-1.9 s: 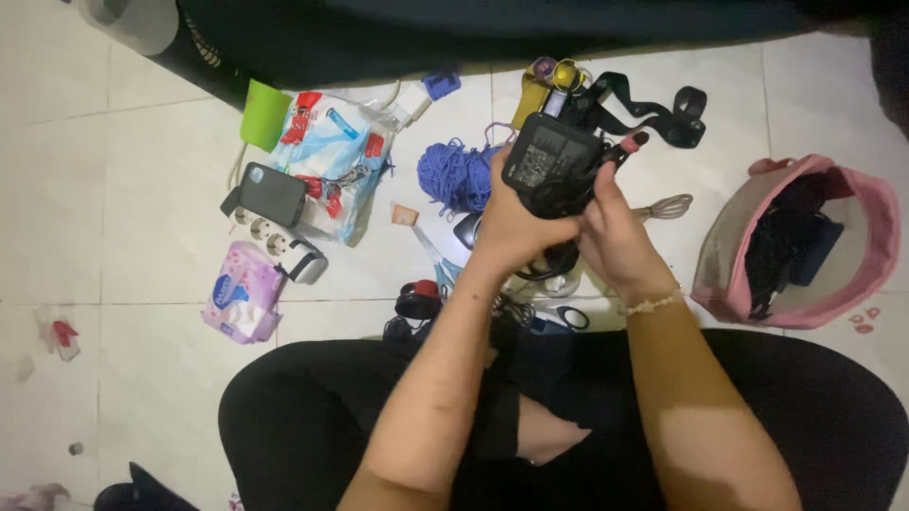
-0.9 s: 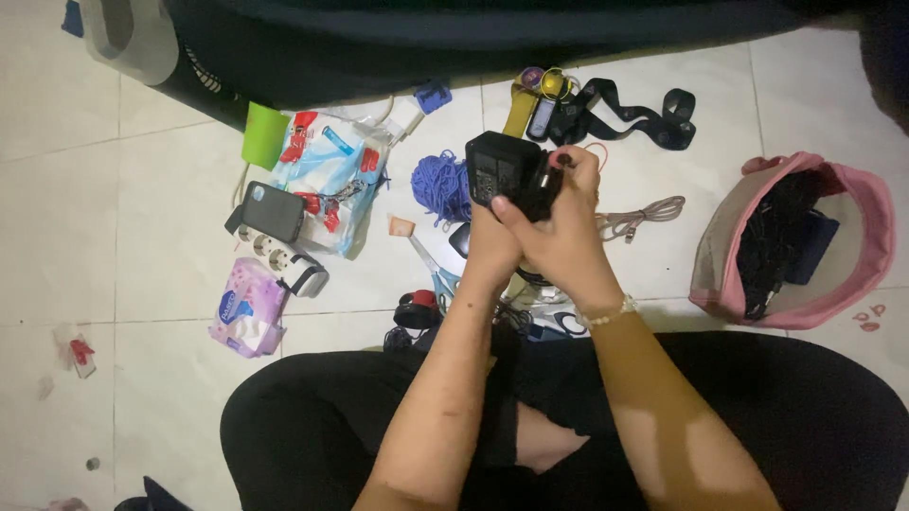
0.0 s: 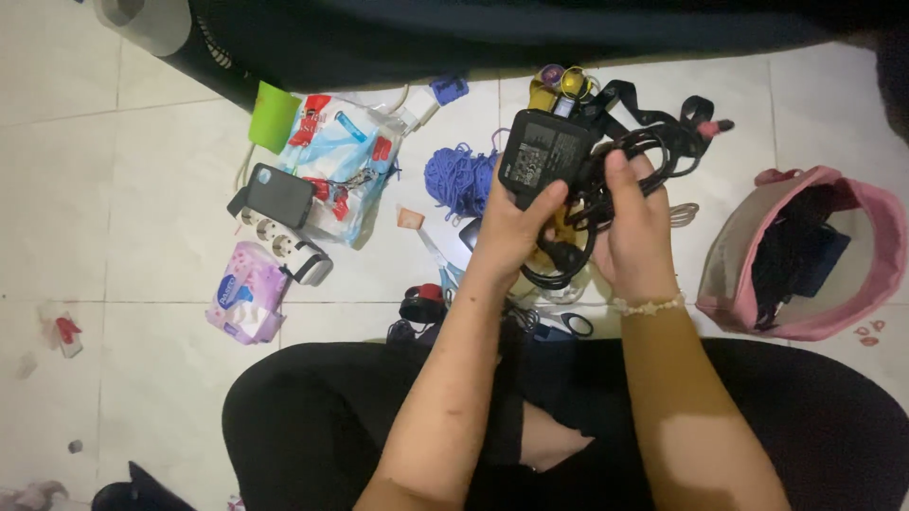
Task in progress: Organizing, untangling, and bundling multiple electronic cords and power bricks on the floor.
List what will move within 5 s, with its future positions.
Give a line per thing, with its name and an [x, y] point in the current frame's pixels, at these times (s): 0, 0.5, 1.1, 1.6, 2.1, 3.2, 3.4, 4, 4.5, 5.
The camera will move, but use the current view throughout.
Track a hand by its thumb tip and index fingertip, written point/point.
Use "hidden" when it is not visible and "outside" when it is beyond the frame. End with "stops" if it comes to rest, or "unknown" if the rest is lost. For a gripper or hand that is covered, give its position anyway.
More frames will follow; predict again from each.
black power adapter with cord: [557, 168] [532, 157] [530, 153] [493, 167] [489, 171] [495, 162] [477, 157] [563, 201] [599, 215] [565, 210]
red rubber band: [611, 158] [611, 158] [611, 158] [611, 158] [611, 158] [609, 161] [622, 139] [559, 187] [585, 223] [548, 224]
left hand: [568, 195]/[540, 152] [550, 179]/[509, 150] [576, 212]/[515, 149] [535, 187]/[520, 167] [522, 194]/[523, 186] [533, 205]/[524, 174] [519, 195]/[507, 170] [531, 227]/[526, 159] [564, 233]/[601, 175] [550, 231]/[544, 177]
right hand: [611, 158]/[594, 150] [558, 204]/[593, 147] [529, 235]/[575, 157] [524, 249]/[538, 168] [509, 250]/[531, 183] [610, 173]/[612, 170] [634, 141]/[626, 144] [551, 233]/[547, 145] [577, 253]/[593, 178] [553, 256]/[572, 166]

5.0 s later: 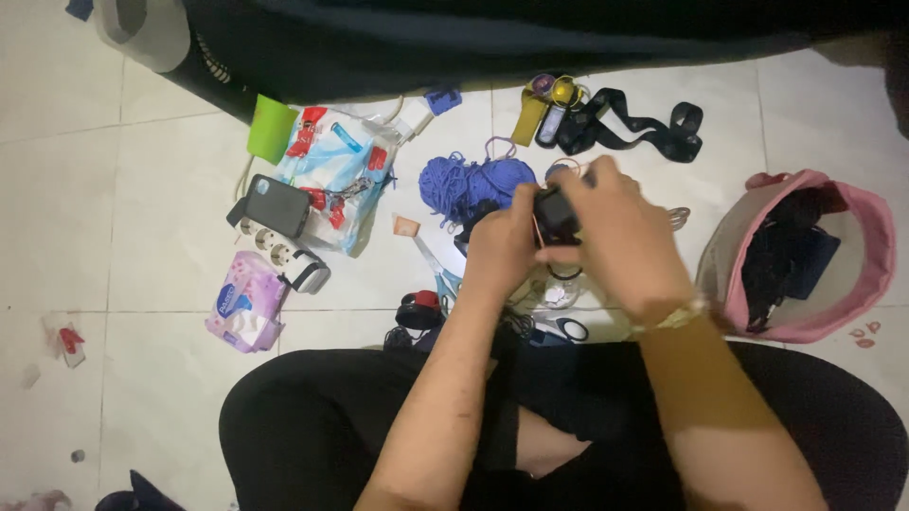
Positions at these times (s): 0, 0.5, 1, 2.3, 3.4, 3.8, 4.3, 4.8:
black power adapter with cord: [555, 217] [489, 173] [442, 162] [521, 189] [549, 196] [565, 225] [580, 264] [578, 283]
red rubber band: [538, 231] [517, 209] [499, 216] [552, 189] [592, 199] [595, 201] [579, 245] [552, 247]
left hand: [543, 238]/[535, 186] [525, 204]/[465, 173] [493, 193]/[467, 167] [541, 248]/[527, 197] [555, 245]/[549, 212] [561, 279]/[561, 250] [563, 307]/[577, 270] [561, 318]/[575, 287]
right hand: [543, 262]/[560, 175] [562, 227]/[560, 241] [507, 247]/[501, 262] [609, 152]/[581, 166] [568, 220]/[562, 145] [579, 242]/[559, 177] [585, 238]/[548, 215] [561, 242]/[534, 232]

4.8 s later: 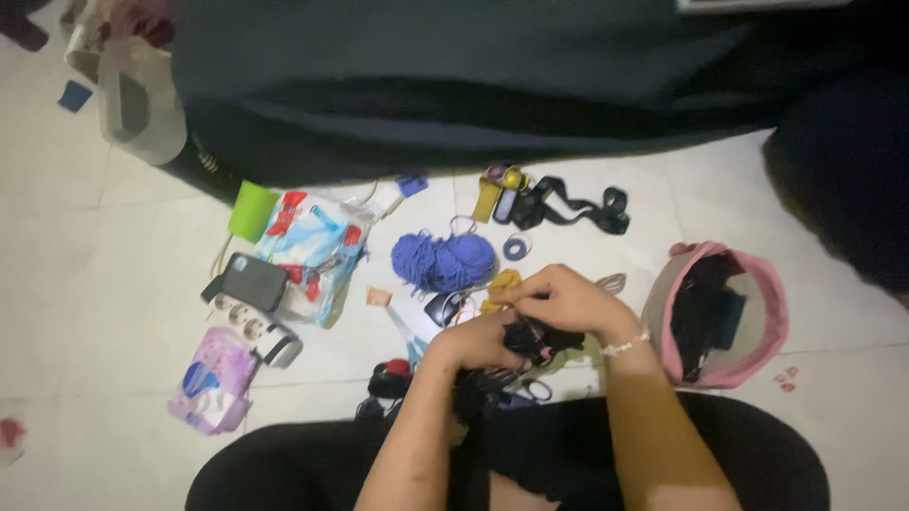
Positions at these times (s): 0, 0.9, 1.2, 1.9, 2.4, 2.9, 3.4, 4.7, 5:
black power adapter with cord: [537, 341] [561, 310] [483, 254] [499, 258] [495, 258] [498, 259] [487, 257] [459, 246] [481, 246]
red rubber band: [511, 309] [546, 311] [476, 263] [484, 261] [490, 264] [496, 272] [493, 269] [476, 262] [490, 274]
left hand: [525, 375]/[536, 345] [550, 349]/[547, 303] [507, 287]/[481, 260] [502, 292]/[475, 266] [499, 297]/[471, 268] [503, 289]/[469, 263] [508, 286]/[467, 268] [491, 270]/[452, 262] [510, 274]/[466, 260]
right hand: [519, 305]/[495, 297] [570, 244]/[551, 276] [529, 249]/[511, 294] [504, 265]/[507, 250] [509, 271]/[511, 260] [522, 271]/[525, 270] [514, 274]/[520, 271] [483, 270]/[501, 262] [510, 258]/[522, 251]

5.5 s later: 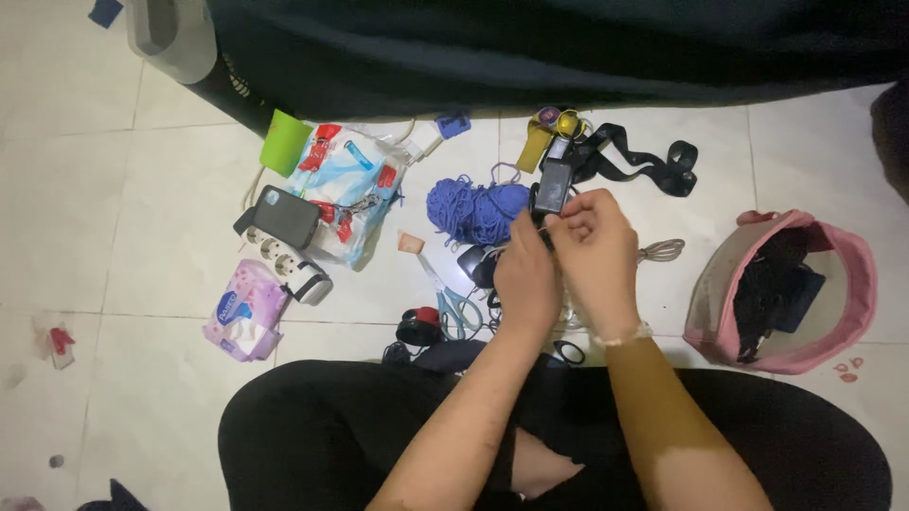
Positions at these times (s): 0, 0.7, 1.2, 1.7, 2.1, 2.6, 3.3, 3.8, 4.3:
black power adapter with cord: [551, 196] [561, 188] [491, 181] [573, 204] [715, 181] [755, 205] [742, 210] stops
red rubber band: [547, 227] [521, 219] [504, 214] [570, 233] [694, 198] [748, 218] [730, 212] stops
white USB cable: [567, 314] [567, 314] [567, 314] [567, 314] [567, 314] [567, 314] [567, 314] [550, 308] [554, 285]
small clear round container: [565, 307] [565, 307] [565, 307] [565, 307] [565, 307] [565, 307] [565, 307] [565, 307] [580, 273]
left hand: [546, 238]/[525, 210] [551, 233]/[522, 203] [477, 202]/[482, 184] [498, 199]/[517, 188] [415, 211]/[447, 204] [425, 224]/[441, 219] [444, 238]/[456, 237] [489, 247]/[461, 237] [524, 266]/[525, 270]
right hand: [548, 220]/[564, 216] [536, 231]/[542, 219] [576, 194]/[551, 187] [605, 187]/[573, 184] [703, 172]/[735, 173] [722, 203]/[804, 211] [556, 232]/[563, 206] [581, 305]/[576, 278] [612, 263]/[613, 254]

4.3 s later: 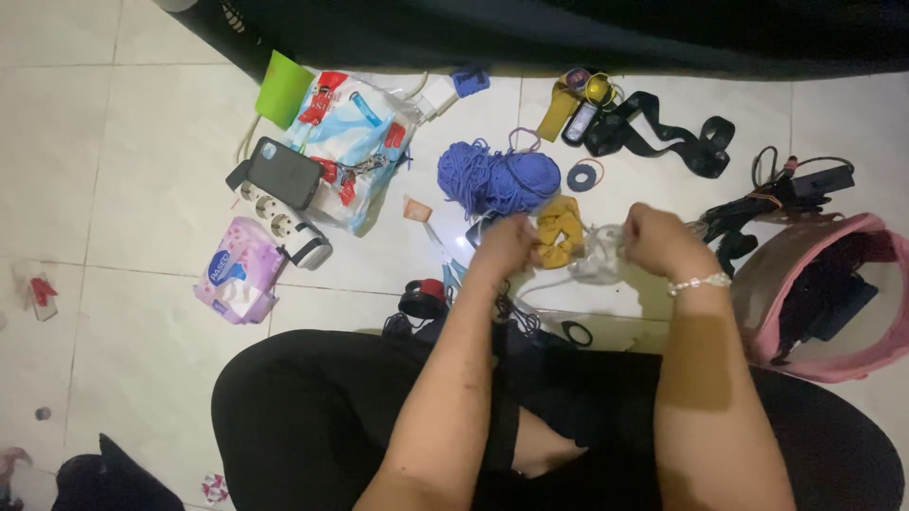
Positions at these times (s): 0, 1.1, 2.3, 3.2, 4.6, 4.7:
white USB cable: [575, 267] [469, 100] [794, 123] [533, 219] [698, 131] [700, 109]
small clear round container: [604, 255] [650, 201] stops
left hand: [538, 242]/[538, 247] [432, 136]/[456, 137] [609, 224]/[619, 236] [466, 141]/[455, 126] [583, 196]/[588, 214] [590, 194]/[596, 211]
right hand: [631, 246]/[632, 236] [562, 200]/[550, 221] [820, 146]/[771, 127] [556, 259]/[526, 256] [698, 209]/[674, 205] [691, 192]/[672, 184]

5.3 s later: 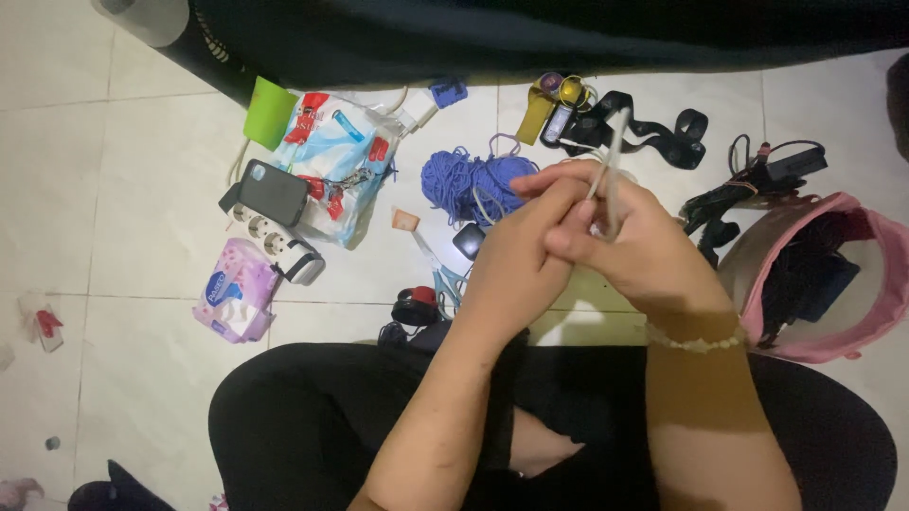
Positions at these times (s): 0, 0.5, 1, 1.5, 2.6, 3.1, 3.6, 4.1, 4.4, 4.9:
white USB cable: [608, 168] [662, 210] [598, 225] [562, 205] [685, 163] [542, 222] [645, 168] [734, 173] [777, 173] [650, 185]
left hand: [583, 213]/[587, 203] [580, 241]/[586, 227] [540, 193]/[543, 192] [539, 198]/[542, 184] [539, 180]/[564, 166] [454, 146]/[482, 125] [478, 156]/[486, 158] [587, 203]/[602, 192] [579, 206]/[590, 187] [491, 162]/[430, 107]
right hand: [553, 219]/[532, 182] [767, 125]/[705, 142] [705, 137]/[672, 135] [540, 243]/[536, 222] [675, 141]/[652, 183] [527, 271]/[537, 238] [592, 190]/[579, 190] [794, 136]/[744, 139] [855, 133]/[806, 138] [616, 189]/[609, 161]

